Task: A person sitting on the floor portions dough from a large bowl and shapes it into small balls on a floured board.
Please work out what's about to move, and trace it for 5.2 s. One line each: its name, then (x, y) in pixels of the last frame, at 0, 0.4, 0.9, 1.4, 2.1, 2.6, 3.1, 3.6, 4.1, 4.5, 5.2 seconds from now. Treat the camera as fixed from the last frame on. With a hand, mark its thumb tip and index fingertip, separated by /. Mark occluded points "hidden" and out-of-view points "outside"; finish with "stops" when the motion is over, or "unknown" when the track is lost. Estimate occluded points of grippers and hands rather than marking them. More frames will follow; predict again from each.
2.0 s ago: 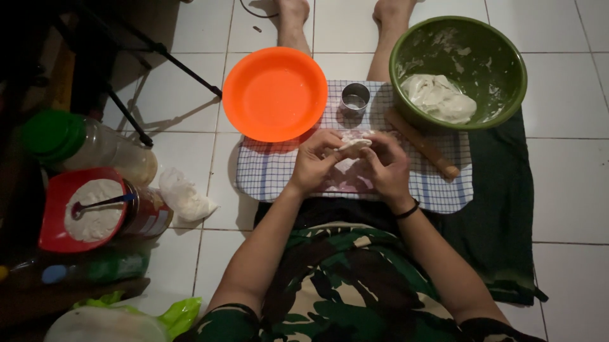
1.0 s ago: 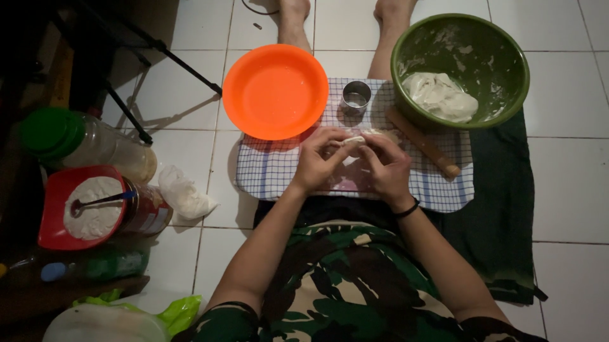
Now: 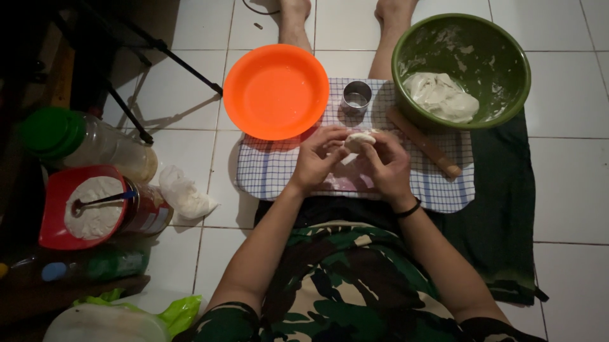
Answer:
left hand: (352, 149)/(350, 130) (352, 151)/(354, 142) (351, 149)/(345, 140) (350, 147)/(347, 130) (348, 145)/(349, 128) (350, 149)/(352, 142) (354, 149)/(351, 132) (353, 140)/(352, 135) (348, 143)/(346, 134) (352, 144)/(352, 132) (364, 156)/(358, 130)
right hand: (363, 144)/(364, 136) (360, 145)/(362, 133) (351, 154)/(355, 139) (348, 152)/(352, 146) (354, 150)/(358, 144) (354, 153)/(361, 138) (347, 155)/(355, 143) (359, 148)/(364, 136) (346, 153)/(354, 134) (350, 156)/(353, 145) (357, 148)/(361, 137)

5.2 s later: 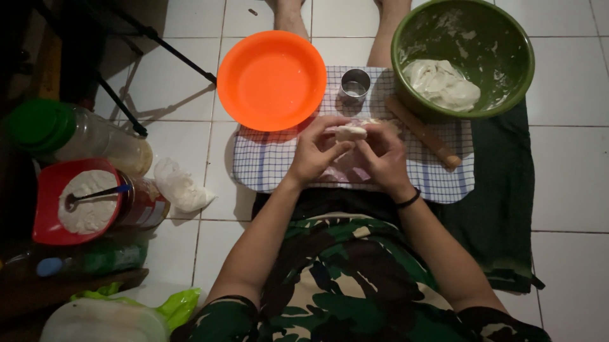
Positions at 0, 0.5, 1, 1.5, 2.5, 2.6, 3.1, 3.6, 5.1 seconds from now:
left hand: (361, 147)/(355, 120) (351, 142)/(344, 133) (353, 140)/(348, 132) (348, 134)/(346, 114) (342, 124)/(331, 106) (342, 124)/(334, 107) (341, 119)/(346, 114) (338, 119)/(351, 117) (338, 119)/(343, 112)
right hand: (354, 139)/(358, 127) (350, 143)/(355, 132) (355, 140)/(358, 130) (351, 140)/(356, 121) (395, 126)/(396, 118) (390, 133)/(392, 122) (382, 130)/(382, 124) (358, 125)/(353, 125) (404, 136)/(393, 114)

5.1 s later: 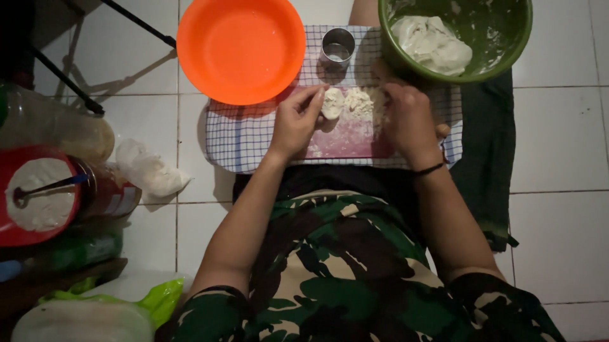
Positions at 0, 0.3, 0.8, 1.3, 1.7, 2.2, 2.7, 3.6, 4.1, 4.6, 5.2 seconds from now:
small piece of white dough: (332, 104) (333, 104) (327, 104) (328, 100) (325, 102) (345, 108) (344, 104) (340, 109) (332, 109) stops
left hand: (322, 93)/(327, 86) (324, 94)/(329, 87) (316, 93)/(326, 87) (310, 87)/(324, 79) (314, 91)/(329, 87) (328, 100)/(333, 105) (327, 98)/(323, 73) (339, 109)/(334, 92) (340, 116)/(331, 91) (332, 107)/(332, 101) (329, 102)/(330, 97)
right hand: (392, 111)/(381, 87) (376, 110)/(364, 94) (329, 117)/(321, 97) (328, 123)/(328, 95) (326, 135)/(323, 99) (355, 101)/(354, 94) (347, 91)/(346, 85) (347, 97)/(352, 89) (334, 116)/(336, 113) stops

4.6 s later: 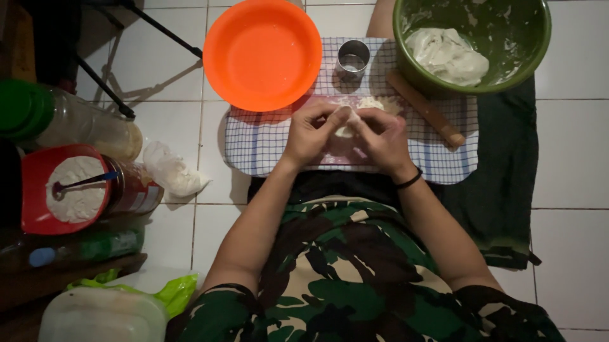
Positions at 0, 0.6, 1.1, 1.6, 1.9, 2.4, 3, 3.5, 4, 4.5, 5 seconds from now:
small piece of white dough: (346, 118) (345, 115) (353, 114) (358, 123) (354, 120) (354, 119) (352, 114) (351, 116) (350, 116) (354, 110) (353, 109)
left hand: (346, 112)/(346, 106) (343, 107)/(344, 102) (347, 116)/(345, 109) (354, 132)/(353, 116) (359, 139)/(354, 115) (351, 123)/(350, 117) (348, 119)/(347, 103) (325, 98)/(341, 100) (346, 113)/(344, 96) (350, 114)/(344, 96) (345, 109)/(343, 100)
right hand: (347, 121)/(349, 117) (347, 123)/(351, 115) (355, 113)/(358, 106) (364, 113)/(364, 112) (356, 113)/(359, 115) (357, 113)/(357, 107) (355, 116)/(360, 107) (357, 126)/(355, 116) (357, 124)/(350, 118) (352, 118)/(356, 103) (350, 115)/(357, 103)

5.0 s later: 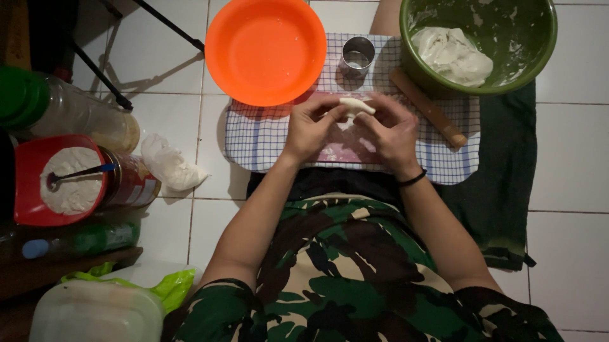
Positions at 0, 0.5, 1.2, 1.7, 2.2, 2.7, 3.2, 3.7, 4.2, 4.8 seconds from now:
left hand: (348, 107)/(346, 98) (355, 116)/(353, 106) (350, 104)/(349, 99) (354, 114)/(350, 108) (344, 106)/(349, 100) (350, 115)/(349, 110) (343, 109)/(346, 96) (348, 107)/(345, 103) (352, 109)/(352, 96) (355, 114)/(348, 100)
right hand: (353, 114)/(360, 101) (360, 113)/(366, 99) (337, 128)/(360, 87) (355, 117)/(355, 112) (350, 120)/(352, 110) (354, 117)/(358, 111) (363, 113)/(365, 101) (351, 119)/(362, 94) (355, 115)/(360, 102) (350, 116)/(357, 100)

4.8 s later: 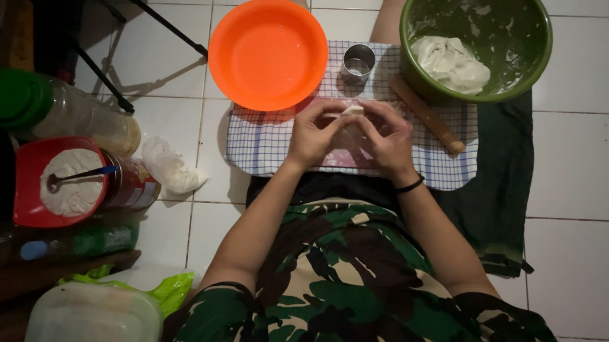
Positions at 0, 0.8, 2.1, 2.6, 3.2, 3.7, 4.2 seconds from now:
left hand: (356, 118)/(349, 103) (348, 120)/(342, 101) (353, 125)/(349, 110) (356, 124)/(354, 105) (346, 111)/(344, 103) (348, 113)/(350, 107) (341, 111)/(342, 106)
right hand: (351, 120)/(358, 104) (355, 120)/(357, 111) (358, 121)/(360, 112) (351, 124)/(355, 118) (351, 126)/(354, 110) (355, 122)/(362, 113) (347, 128)/(357, 110)

